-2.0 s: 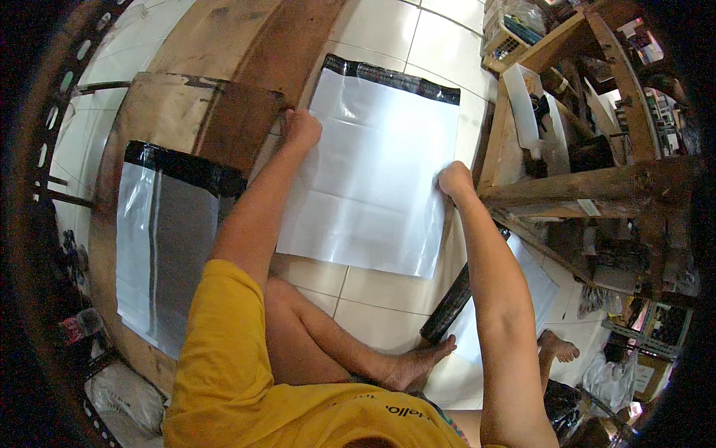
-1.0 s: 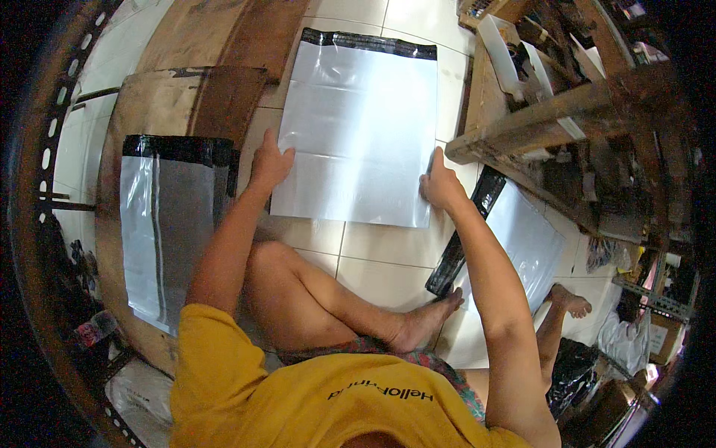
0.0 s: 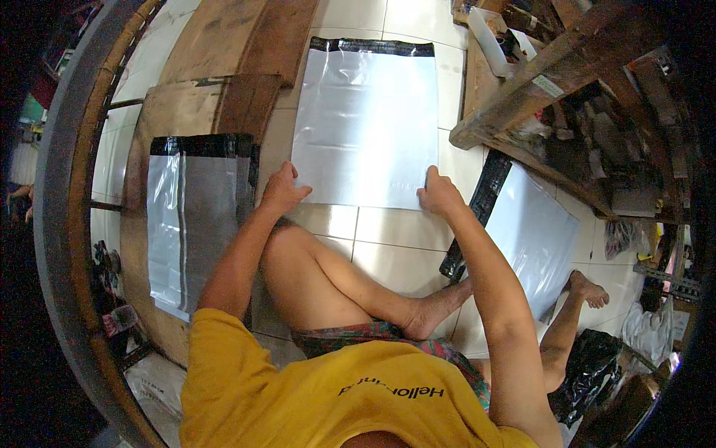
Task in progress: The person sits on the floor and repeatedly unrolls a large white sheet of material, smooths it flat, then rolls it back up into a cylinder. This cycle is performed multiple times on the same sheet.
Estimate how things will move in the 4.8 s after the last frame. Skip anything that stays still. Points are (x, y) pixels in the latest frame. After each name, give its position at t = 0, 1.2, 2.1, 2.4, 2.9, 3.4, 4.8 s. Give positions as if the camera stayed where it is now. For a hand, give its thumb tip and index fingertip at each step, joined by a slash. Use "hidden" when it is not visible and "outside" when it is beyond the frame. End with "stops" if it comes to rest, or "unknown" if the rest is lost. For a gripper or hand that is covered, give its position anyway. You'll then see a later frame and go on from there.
left hand: (307, 189)/(291, 174) (297, 205)/(293, 187) (297, 204)/(294, 196) (303, 206)/(293, 194) (350, 210)/(357, 171) (350, 219)/(361, 188) (347, 209)/(344, 169)
right hand: (419, 193)/(431, 178) (428, 208)/(426, 194) (430, 209)/(426, 197) (425, 207)/(425, 189) (391, 175)/(373, 157) (357, 175)/(359, 149) (399, 191)/(416, 159)

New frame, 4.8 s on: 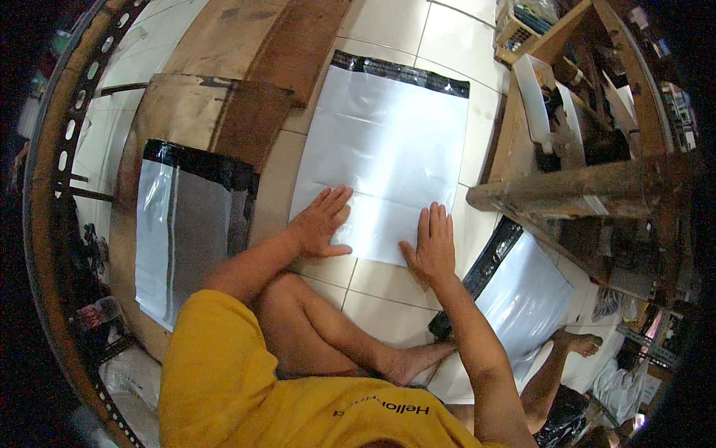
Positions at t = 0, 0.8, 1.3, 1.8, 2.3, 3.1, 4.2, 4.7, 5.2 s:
left hand: (345, 251)/(349, 207) (349, 264)/(358, 220) stops
right hand: (403, 241)/(427, 209) (325, 130)/(318, 100) (329, 178)/(323, 164) (365, 99)/(370, 86) (412, 109)/(416, 98) (411, 197)/(407, 155) (437, 106)/(440, 97) (417, 190)/(418, 175) (424, 139)/(427, 127)

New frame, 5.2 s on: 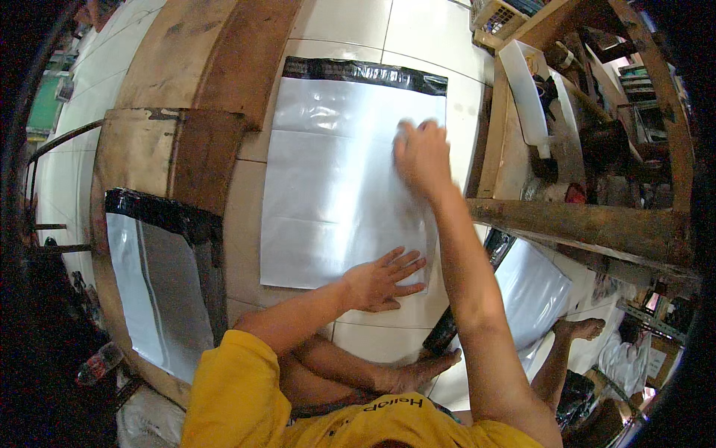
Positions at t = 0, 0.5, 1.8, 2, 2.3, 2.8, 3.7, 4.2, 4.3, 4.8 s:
stack of white poly mailers: (518, 295) (518, 295) (518, 295) (518, 295) (520, 324) (522, 317) (519, 310) (523, 309) (528, 311) (505, 329)
left hand: (399, 306)/(423, 284) (398, 308)/(424, 286) (392, 294)/(414, 274) (396, 293)/(415, 269) (458, 344)/(463, 327) (458, 341)/(471, 324) (458, 340)/(465, 326) (469, 330)/(471, 324) (469, 332)/(470, 326) (443, 340)/(444, 332)
right hand: (401, 147)/(404, 132) (379, 124)/(381, 108) (449, 317)/(458, 297) (479, 354)/(485, 337) (471, 346)/(475, 335) (477, 342)/(481, 333) (484, 344)/(489, 337) (496, 342)/(500, 335) (501, 347)/(504, 340) (490, 373)/(491, 365)

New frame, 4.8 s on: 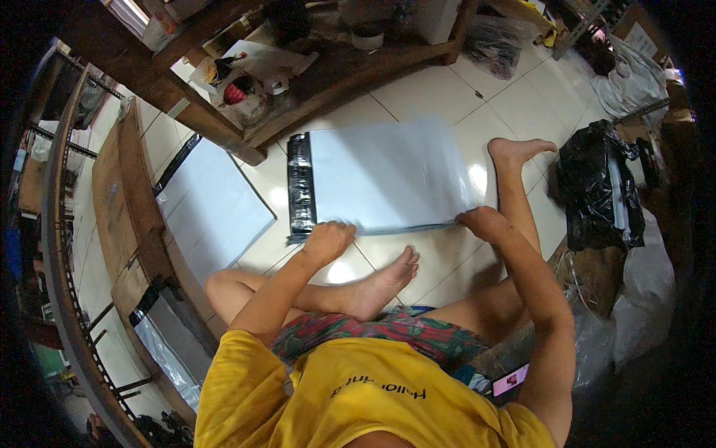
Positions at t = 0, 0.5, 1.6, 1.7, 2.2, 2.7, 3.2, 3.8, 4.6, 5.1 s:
stack of white poly mailers: (380, 179) (390, 182) (387, 192) (388, 197) (384, 195) (379, 199) (369, 186) (371, 190) (377, 171) (497, 225)
left hand: (349, 239)/(346, 233) (334, 213)/(330, 208) (333, 226)/(325, 221) (332, 224)/(321, 220) (361, 233)/(361, 213) (352, 220)/(348, 196) (365, 196)/(367, 171) (367, 185)/(367, 194) (396, 213)/(377, 174) (400, 325)/(403, 253)
right hand: (465, 226)/(459, 220) (469, 216)/(471, 212) (460, 231)/(467, 220) (461, 230)/(468, 219) (451, 233)/(450, 213) (451, 203)/(464, 191) (423, 196)/(423, 169) (398, 206)/(395, 183) (397, 235)/(421, 181) (548, 242)/(469, 122)

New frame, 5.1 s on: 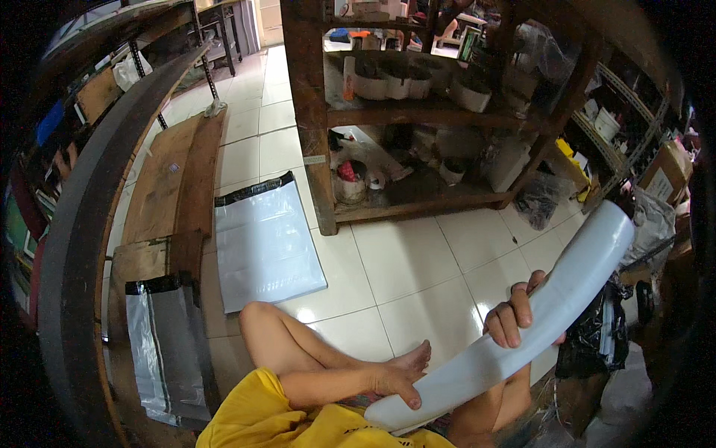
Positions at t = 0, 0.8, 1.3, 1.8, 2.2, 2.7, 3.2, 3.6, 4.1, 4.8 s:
stack of white poly mailers: (517, 334) (522, 356) (531, 339) (481, 217) (498, 201) (490, 168) (529, 247) (554, 269) (559, 328) (566, 318)
left hand: (421, 398)/(433, 347) (410, 422)/(441, 370) (416, 415)/(443, 362) (414, 275)/(422, 240) (407, 263)/(420, 228) (427, 259)/(430, 219) (443, 352)/(443, 309) (455, 357)/(456, 320) (444, 382)/(459, 346) (453, 406)/(469, 363)
right hand: (556, 331)/(528, 261) (559, 338)/(556, 287) (561, 326)/(540, 259) (427, 316)/(433, 285) (520, 249)/(520, 229) (326, 409)/(305, 386) (492, 302)/(500, 260) (511, 314)/(525, 256) (579, 365)/(583, 270) (599, 293)/(578, 241)

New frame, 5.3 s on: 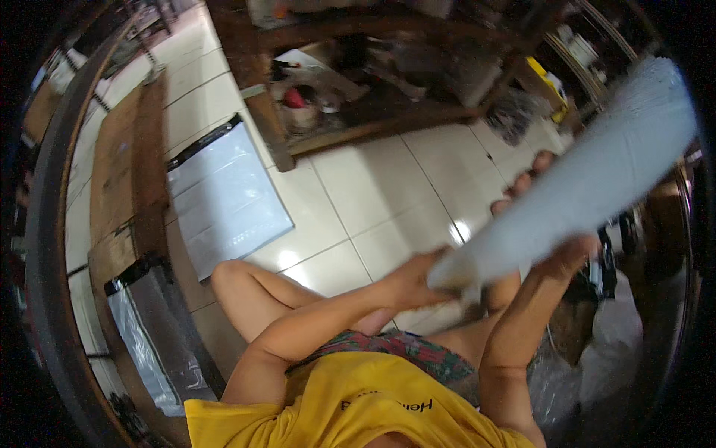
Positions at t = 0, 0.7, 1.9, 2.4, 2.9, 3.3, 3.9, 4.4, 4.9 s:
stack of white poly mailers: (565, 202) (550, 183) (475, 207) (481, 202) (473, 206) (478, 216) (477, 219) (476, 198) (467, 218)
left hand: (453, 321)/(461, 274) (446, 278)/(449, 228) (430, 259)/(414, 217) (428, 250)/(420, 209) (437, 260)/(409, 216) (434, 261)/(406, 222) (434, 261)/(409, 220) (424, 247)/(419, 208) (431, 259)/(411, 215)
right hand: (595, 235)/(574, 142) (542, 205)/(517, 144) (425, 247)/(493, 204) (444, 228)/(473, 204) (560, 160)/(560, 100) (490, 132)/(494, 104) (486, 125)/(488, 100) (493, 114)/(488, 108) (490, 121)/(488, 99)

